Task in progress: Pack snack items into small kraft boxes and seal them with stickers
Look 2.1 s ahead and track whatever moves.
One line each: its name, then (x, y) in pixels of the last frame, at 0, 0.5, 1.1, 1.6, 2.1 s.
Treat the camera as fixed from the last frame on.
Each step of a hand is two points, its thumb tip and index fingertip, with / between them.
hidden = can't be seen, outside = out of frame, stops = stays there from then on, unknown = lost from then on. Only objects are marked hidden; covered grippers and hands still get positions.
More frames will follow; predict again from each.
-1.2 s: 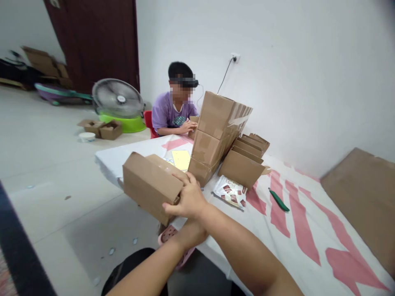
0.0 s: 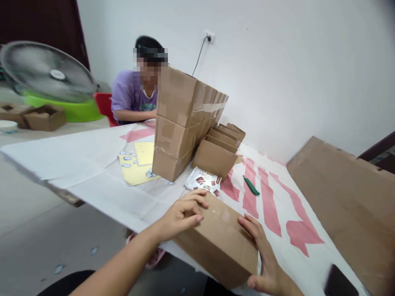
taped brown cardboard box: (216, 238) (215, 234) (208, 232) (208, 239) (208, 240)
green utility knife: (251, 186) (251, 186) (250, 188) (256, 200) (232, 207)
left hand: (203, 217)/(199, 222) (200, 218)/(207, 216) (196, 213)/(204, 201) (194, 217)/(203, 197) (197, 219)/(202, 190)
right hand: (251, 290)/(245, 223) (249, 192)/(246, 192) (251, 193)/(252, 193) (259, 206)/(258, 204) (239, 216)/(236, 205)

